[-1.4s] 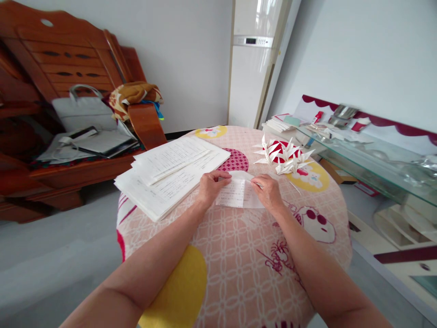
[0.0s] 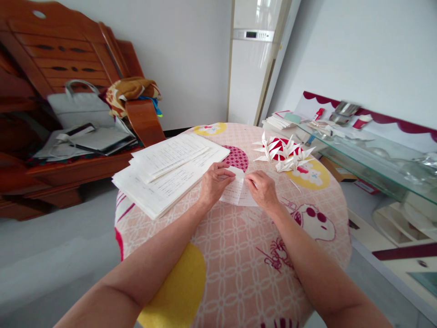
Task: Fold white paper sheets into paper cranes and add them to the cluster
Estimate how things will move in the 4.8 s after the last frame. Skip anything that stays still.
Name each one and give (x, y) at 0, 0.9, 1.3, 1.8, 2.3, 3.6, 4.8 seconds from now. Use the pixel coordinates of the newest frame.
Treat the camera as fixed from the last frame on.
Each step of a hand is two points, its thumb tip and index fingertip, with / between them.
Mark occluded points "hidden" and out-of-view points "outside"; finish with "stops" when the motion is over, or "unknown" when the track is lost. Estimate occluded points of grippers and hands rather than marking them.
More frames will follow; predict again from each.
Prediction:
small white origami paper with handwriting: (238, 189) (241, 190) (242, 191) (242, 194) (241, 195) (243, 182) (242, 198)
left hand: (233, 177)/(234, 176) (237, 179)/(239, 180) (237, 180)/(240, 181) (238, 180)/(240, 183) (240, 182)/(242, 184) (239, 181)/(240, 181) (245, 182)/(241, 184)

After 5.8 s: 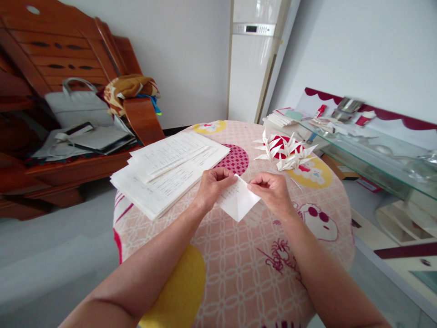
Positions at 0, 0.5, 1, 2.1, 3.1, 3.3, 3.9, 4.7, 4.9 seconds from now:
small white origami paper with handwriting: (238, 200) (238, 200) (248, 186) (242, 198) (245, 202) (244, 202) (241, 202) stops
left hand: (239, 178)/(232, 182) (241, 179)/(235, 184) (241, 179)/(240, 173) (229, 191)/(232, 189) (237, 199)/(252, 199) (236, 202)/(254, 199) stops
right hand: (248, 186)/(251, 190) (248, 189)/(246, 192) (258, 179)/(257, 180) (251, 191)/(250, 191) (257, 193)/(254, 197) (256, 194)/(252, 199) (251, 205)/(250, 213) (251, 207)/(244, 214) (251, 209)/(244, 215)

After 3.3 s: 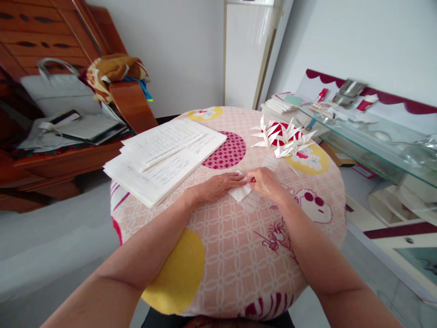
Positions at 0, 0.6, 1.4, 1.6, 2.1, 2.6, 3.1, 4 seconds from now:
small white origami paper with handwriting: (241, 190) (238, 189) (237, 189) (237, 189) (237, 189) (238, 191) (241, 188) (241, 181)
left hand: (233, 189)/(251, 186) (233, 187)/(247, 186) (232, 189)/(247, 187) (231, 188)/(247, 187) (230, 188)/(247, 187) (231, 188)/(247, 186) (229, 187)/(246, 185) (236, 179)/(236, 163)
right hand: (253, 182)/(248, 186) (248, 192)/(247, 200) (248, 194)/(241, 201) (248, 196)/(241, 202) (249, 196)/(239, 199) (250, 201)/(241, 209) (257, 182)/(258, 189) (252, 176)/(263, 184)

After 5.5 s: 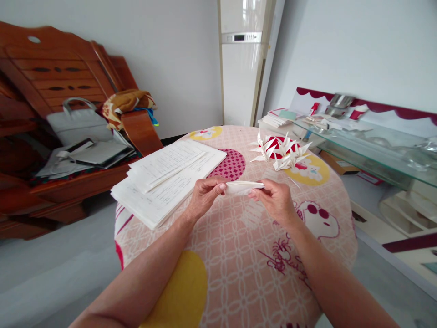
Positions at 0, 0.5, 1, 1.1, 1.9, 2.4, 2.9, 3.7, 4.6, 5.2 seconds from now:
small white origami paper with handwriting: (241, 188) (239, 189) (240, 188) (240, 188) (241, 195) (239, 188) (242, 183) (238, 193) (236, 196) (236, 196)
left hand: (228, 186)/(227, 195) (230, 185)/(226, 195) (230, 187)/(226, 197) (231, 188)/(228, 197) (236, 193)/(233, 198) (237, 194)/(239, 188) (236, 192)/(237, 189) (234, 192)/(234, 188) (236, 193)/(231, 198) (235, 193)/(230, 197)
right hand: (250, 190)/(251, 192) (250, 192)/(250, 190) (250, 191)/(251, 190) (251, 190)/(252, 189) (249, 195)/(248, 190) (248, 192)/(249, 189) (253, 187)/(252, 184) (250, 193)/(246, 194) (247, 198)/(250, 205) (245, 198)/(248, 205)

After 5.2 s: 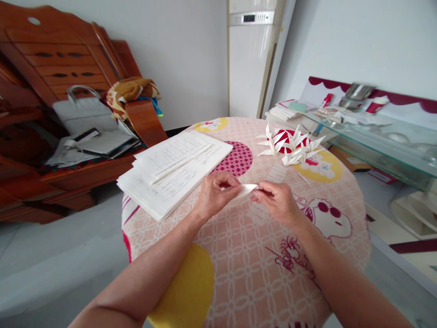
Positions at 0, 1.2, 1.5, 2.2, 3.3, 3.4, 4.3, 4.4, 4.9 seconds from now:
small white origami paper with handwriting: (244, 190) (243, 198) (244, 201) (242, 209) (245, 200) (246, 200) (246, 192) (247, 194) (249, 196)
left hand: (244, 187)/(238, 192) (246, 188)/(246, 192) (246, 189)/(248, 193) (247, 193)/(246, 197) (244, 194)/(246, 192) (244, 196)/(244, 191) (237, 191)/(238, 197) (238, 194)/(239, 199) (238, 196)/(241, 201)
right hand: (254, 193)/(257, 200) (261, 185)/(253, 196) (257, 190)/(252, 197) (252, 200)/(250, 205) (255, 191)/(257, 202) (255, 191)/(256, 200) (258, 195)/(252, 189) (256, 198)/(252, 192) (256, 196)/(260, 205)

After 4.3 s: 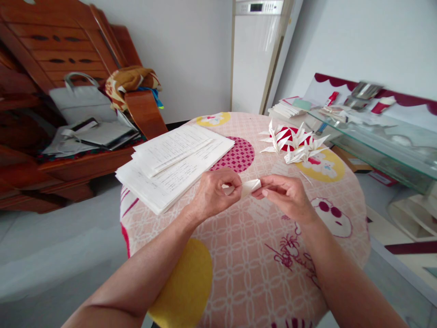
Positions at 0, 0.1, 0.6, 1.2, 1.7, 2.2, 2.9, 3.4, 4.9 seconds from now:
small white origami paper with handwriting: (247, 189) (249, 190) (250, 192) (249, 197) (257, 181) (252, 183) (264, 181) (266, 182) (263, 190)
left hand: (238, 188)/(239, 194) (239, 190)/(240, 195) (239, 193)/(242, 197) (247, 193)/(244, 191) (259, 197)/(250, 161) (258, 189)/(248, 194) (258, 191)/(249, 196) (257, 189)/(245, 195) (255, 184)/(243, 191)
right hand: (260, 192)/(253, 186) (257, 195)/(253, 189) (258, 193)/(262, 202) (260, 190)/(265, 203) (272, 178)/(276, 191) (264, 181)/(269, 193) (277, 173)/(284, 186) (277, 173)/(283, 183) (272, 181)/(273, 187)

